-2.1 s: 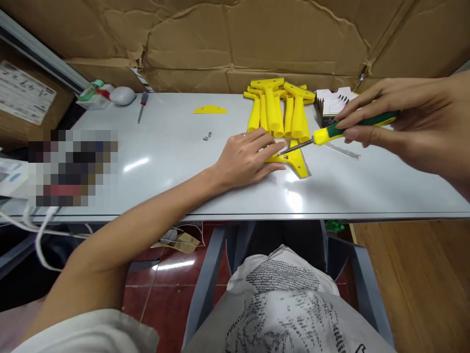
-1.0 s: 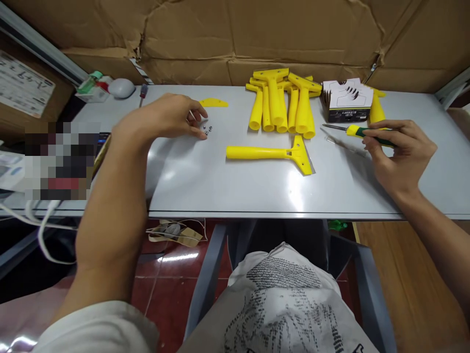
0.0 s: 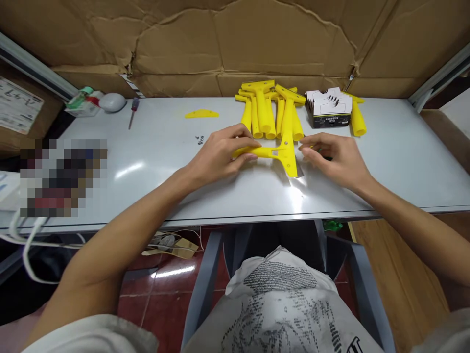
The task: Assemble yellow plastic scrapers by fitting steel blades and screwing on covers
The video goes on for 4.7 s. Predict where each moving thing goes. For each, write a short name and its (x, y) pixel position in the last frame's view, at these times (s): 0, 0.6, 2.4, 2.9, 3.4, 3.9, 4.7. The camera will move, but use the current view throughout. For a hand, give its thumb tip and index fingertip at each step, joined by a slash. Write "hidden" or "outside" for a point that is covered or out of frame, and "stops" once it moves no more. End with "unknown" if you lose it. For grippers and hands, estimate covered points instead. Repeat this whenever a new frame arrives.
yellow scraper handle: (260, 152) (257, 147) hidden hidden (369, 115) stops
yellow scraper cover plate: hidden hidden (288, 160) (288, 160) (288, 160) (286, 154) (308, 161)
left hand: (253, 154)/(261, 149) (249, 149)/(257, 147) (205, 157)/(193, 140) (209, 155)/(196, 139) (226, 148)/(212, 142) (227, 151)/(222, 149) (293, 178)/(297, 167)
right hand: (303, 150)/(299, 148) (270, 139)/(286, 137) unknown

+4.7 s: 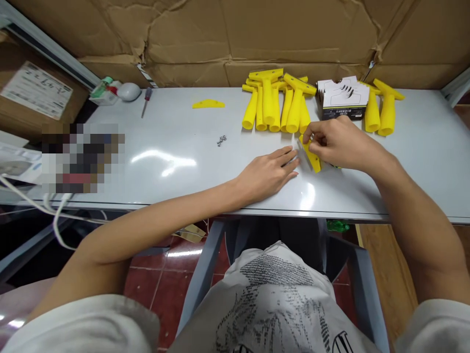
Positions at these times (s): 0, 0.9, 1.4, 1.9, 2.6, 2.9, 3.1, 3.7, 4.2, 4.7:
yellow scraper cover plate: (312, 157) (291, 168) (287, 168) (283, 161) (232, 105) (206, 99) (204, 106) (218, 103) stops
steel scraper blade: hidden (298, 172) (294, 171) (287, 147) (292, 149) (292, 152) (291, 154) (352, 111) (344, 141) (350, 142)
left hand: (295, 174)/(300, 163) (230, 139)/(229, 137) (231, 146)/(228, 135) (257, 150)/(252, 135) (245, 104)/(232, 84) (208, 92)/(192, 81) (201, 106)/(198, 100) (222, 104)/(215, 97) (227, 100)/(218, 91) (223, 80)/(218, 86)
right hand: (311, 147)/(303, 148) (296, 159)/(287, 163) (291, 162)/(285, 165) (283, 162)/(273, 131) (279, 143)/(295, 130) (279, 147)/(291, 134) (279, 149)/(289, 136) (339, 109)/(342, 94) (334, 142)/(333, 133) (353, 148)/(348, 143)

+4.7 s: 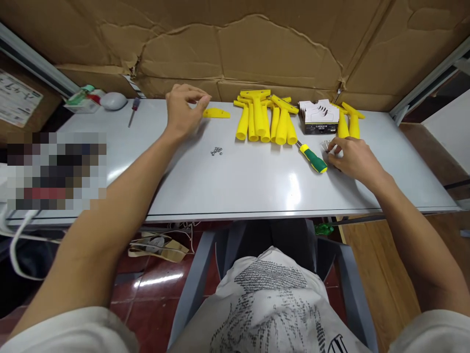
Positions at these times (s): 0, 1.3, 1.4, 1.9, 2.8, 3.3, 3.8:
green and yellow screwdriver: (311, 157) (337, 136) (344, 135) (356, 146) (316, 147) (318, 134) (312, 130)
yellow scraper handle: (282, 120) (288, 107) (289, 105) (257, 175) (261, 174) (257, 175) (257, 175)
left hand: (219, 96)/(212, 100) (291, 123)/(288, 108) (288, 123)/(287, 108) (238, 176)/(252, 168) (249, 172)/(263, 160) (302, 112)/(308, 109) (305, 114)/(311, 107)
right hand: (331, 155)/(326, 151) (337, 139)/(343, 133) (347, 136)/(354, 130) (371, 120)/(362, 121) (315, 151)/(307, 141) (315, 135)/(312, 128) (311, 135)/(311, 130)

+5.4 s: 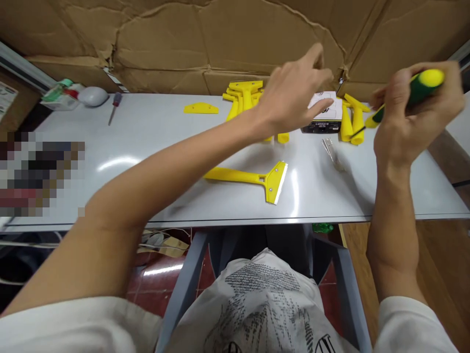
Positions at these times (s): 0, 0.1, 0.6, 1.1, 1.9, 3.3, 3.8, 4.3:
green and yellow screwdriver: (393, 107) (392, 108) (354, 124) (313, 142) (308, 143) hidden (299, 131) (305, 145)
yellow scraper handle: (245, 177) (245, 177) (247, 169) (243, 165) (245, 167) stops
left hand: (325, 106)/(324, 101) (303, 128)/(299, 128) (254, 172)/(258, 165) (259, 173)/(262, 171) (256, 172)/(264, 175) (259, 173)/(270, 172) stops
right hand: (390, 80)/(377, 82) (423, 67)/(395, 86) (391, 97)/(371, 103) (315, 118)/(322, 122) (303, 123)/(316, 127) unknown

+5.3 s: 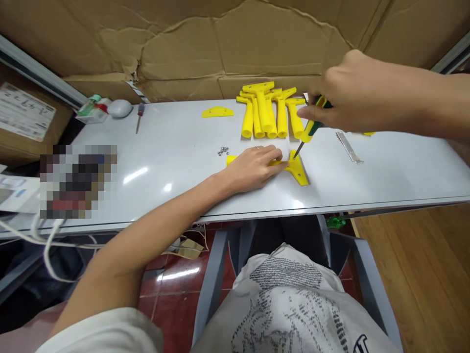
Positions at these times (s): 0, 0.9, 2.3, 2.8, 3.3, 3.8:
green and yellow screwdriver: (312, 125) (311, 122) (327, 152) (323, 145) (325, 141) (325, 139)
right hand: (308, 120)/(308, 114) (299, 139)/(292, 115) (317, 148)/(327, 148) (316, 146)/(314, 137) (319, 140)/(322, 137) (314, 135)/(322, 126)

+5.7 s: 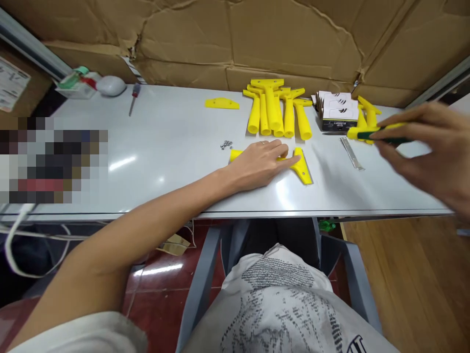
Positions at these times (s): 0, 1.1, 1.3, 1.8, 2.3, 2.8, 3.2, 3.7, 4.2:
green and yellow screwdriver: (371, 134) hidden hidden (342, 160) stops
yellow scraper handle: (272, 160) (252, 125) (250, 131) (254, 135) (255, 139) (255, 141) (257, 142) (262, 147) (261, 152)
left hand: (280, 161)/(295, 158) (260, 132)/(272, 125) (261, 135)/(272, 129) (265, 141)/(275, 135) (264, 144)/(273, 139) (268, 145)/(276, 139) (274, 146)/(277, 140) (275, 154)/(281, 149) (275, 158)/(280, 157)
right hand: (373, 147)/(369, 142) (276, 142)/(288, 114) (277, 144)/(283, 138) (284, 143)/(283, 144) (278, 149)/(282, 144) (283, 153)/(284, 151) (287, 141)/(292, 139) (288, 136)/(292, 127) (281, 140)/(291, 140)

